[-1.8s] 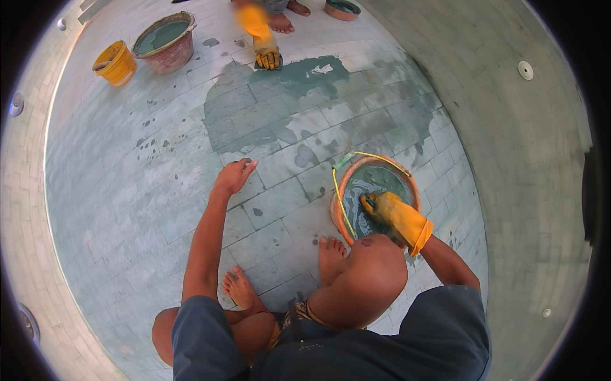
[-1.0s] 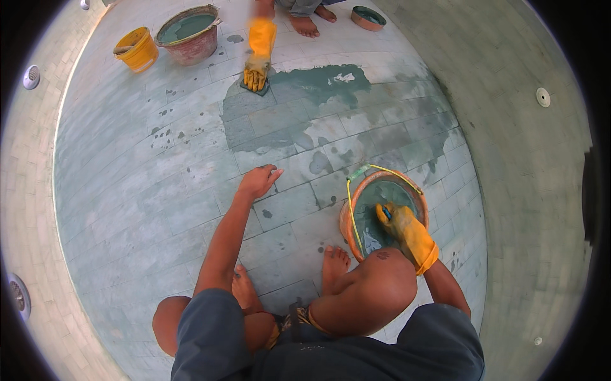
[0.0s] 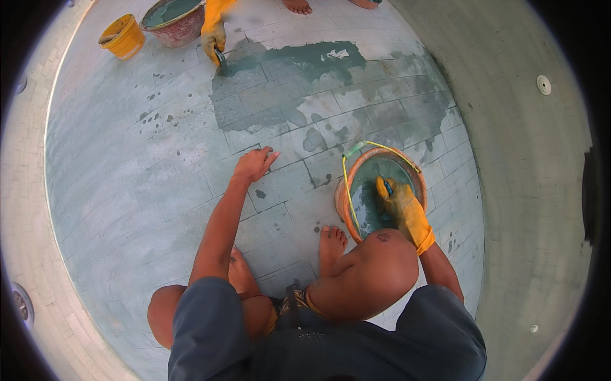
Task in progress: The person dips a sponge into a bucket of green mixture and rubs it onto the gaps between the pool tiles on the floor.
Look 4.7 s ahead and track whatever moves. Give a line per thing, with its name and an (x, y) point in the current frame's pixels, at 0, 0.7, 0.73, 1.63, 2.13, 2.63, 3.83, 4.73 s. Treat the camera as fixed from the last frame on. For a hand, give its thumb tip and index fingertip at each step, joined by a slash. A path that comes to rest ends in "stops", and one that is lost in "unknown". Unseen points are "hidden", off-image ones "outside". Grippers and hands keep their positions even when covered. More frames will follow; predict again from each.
blue sponge: (389, 189) (409, 184) (409, 182) (410, 125) (359, 99) (368, 93) (335, 73) (370, 86)
left hand: (281, 153)/(273, 150) (283, 153)/(276, 151) (283, 153)/(276, 151) (331, 133)/(325, 116) (336, 143)/(329, 125) (338, 142)/(330, 127) unknown
right hand: (382, 184)/(384, 188) (396, 172)/(396, 171) (396, 171)/(396, 170) (424, 108)/(409, 108) (369, 83)/(357, 89) (375, 76)/(366, 79) (333, 81)/(327, 66) (370, 89)/(367, 75)

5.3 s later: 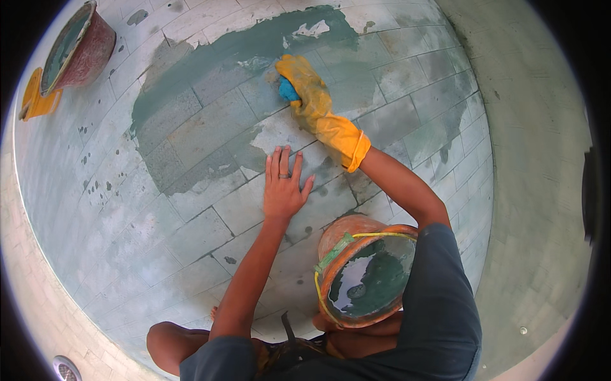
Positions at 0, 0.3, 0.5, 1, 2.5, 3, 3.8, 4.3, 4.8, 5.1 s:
blue sponge: (287, 88) (258, 96) (366, 70) (322, 62) (283, 60) (327, 45) (323, 46) (324, 39) (317, 28) (320, 40)
right hand: (284, 96)/(278, 73) (275, 107)/(250, 90) (352, 81)/(345, 56) (311, 73)/(302, 56) (273, 71)/(263, 54) (322, 51)/(318, 32) (329, 52)/(321, 34) (331, 45)/(318, 28) (323, 33)/(311, 16) (325, 49)/(310, 28)

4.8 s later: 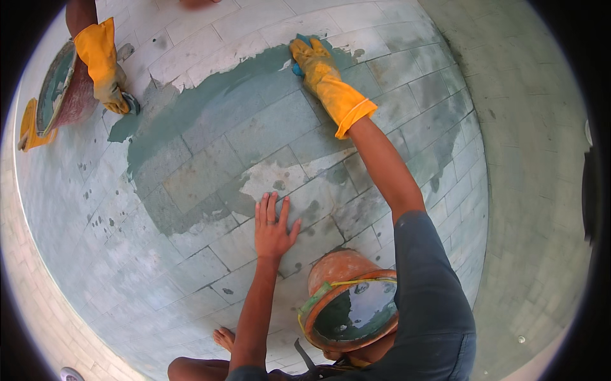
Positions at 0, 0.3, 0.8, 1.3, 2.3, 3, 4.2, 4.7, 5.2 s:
blue sponge: (303, 59) (306, 72) (336, 56) (328, 40) (245, 100) (377, 283) (379, 300) (381, 297) (382, 305)
left hand: (297, 221)/(287, 199) (297, 219)/(287, 198) (299, 219)/(289, 197) (303, 220)/(292, 197) (301, 219)/(290, 197) (302, 212)/(288, 187) (224, 244)/(218, 224) stops
right hand: (309, 65)/(297, 46) (311, 81)/(296, 59) (342, 71)/(325, 47) (328, 48)/(319, 29) (258, 101)/(233, 95) (365, 299)/(369, 251) (365, 295)/(370, 300) (362, 304)/(372, 294) (375, 305)/(371, 305)

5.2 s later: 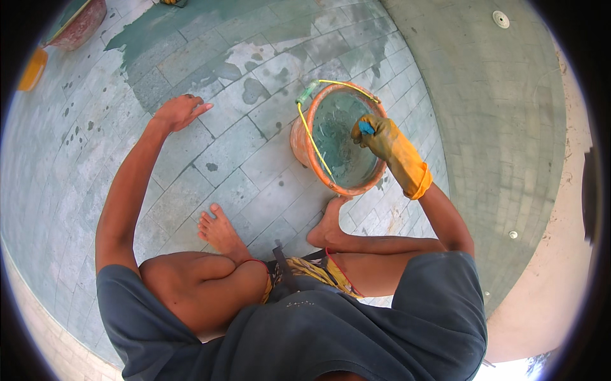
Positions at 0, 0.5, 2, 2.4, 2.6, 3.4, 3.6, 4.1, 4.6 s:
blue sponge: (366, 130) (363, 133) (343, 130) (342, 128) (341, 126) (365, 122) (365, 125) (369, 124) (378, 75)
left hand: (208, 106)/(199, 104) (208, 106)/(199, 104) (205, 111)/(198, 105) (201, 114)/(194, 106) (202, 114)/(195, 107) (200, 116)/(195, 108) (203, 116)/(197, 107) (214, 107)/(209, 96) (263, 73)/(258, 56)
right hand: (359, 131)/(356, 134) (355, 116)/(359, 137) (337, 132)/(341, 129) (335, 142)/(338, 138) (335, 126)/(340, 130) (352, 118)/(364, 130) (353, 121)/(364, 130) (357, 121)/(355, 121) (382, 64)/(363, 55)

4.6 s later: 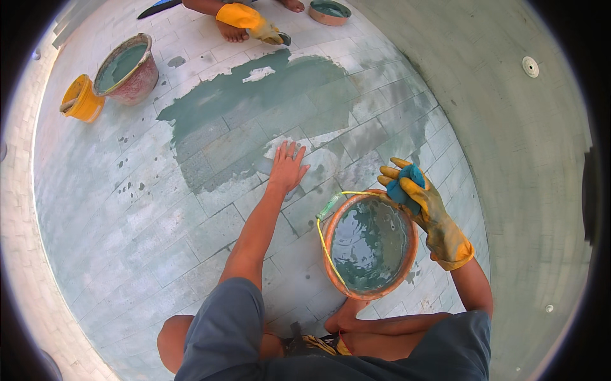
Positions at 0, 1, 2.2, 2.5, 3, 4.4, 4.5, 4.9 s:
blue sponge: (407, 186) (282, 115) (248, 106) (249, 139) (247, 125) (205, 150) (220, 128) (208, 140)
left hand: (307, 166)/(303, 148) (313, 181)/(307, 164) (323, 175)/(318, 158) (297, 216)/(305, 203) (185, 227)/(176, 217) (178, 187)/(161, 178) stops
right hand: (409, 176)/(395, 161) (283, 116)/(273, 107) (251, 103)/(247, 90) (242, 139)/(234, 128) (252, 125)/(238, 113) (206, 153)/(192, 144) (221, 127)/(210, 116) (205, 132)/(193, 125)

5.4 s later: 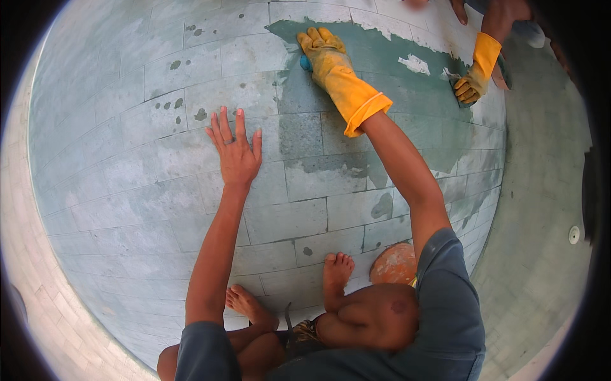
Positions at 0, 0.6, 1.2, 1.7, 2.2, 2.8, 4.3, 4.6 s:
blue sponge: (308, 60) (288, 95) (307, 68) (285, 63) (274, 85) (276, 73) (269, 36) (296, 75)
right hand: (307, 62)/(294, 46) (289, 107)/(270, 94) (306, 68)/(292, 50) (277, 71)/(266, 54) (276, 91)/(265, 75) (280, 74)/(269, 57) (274, 38)/(264, 20) (297, 76)/(282, 56)

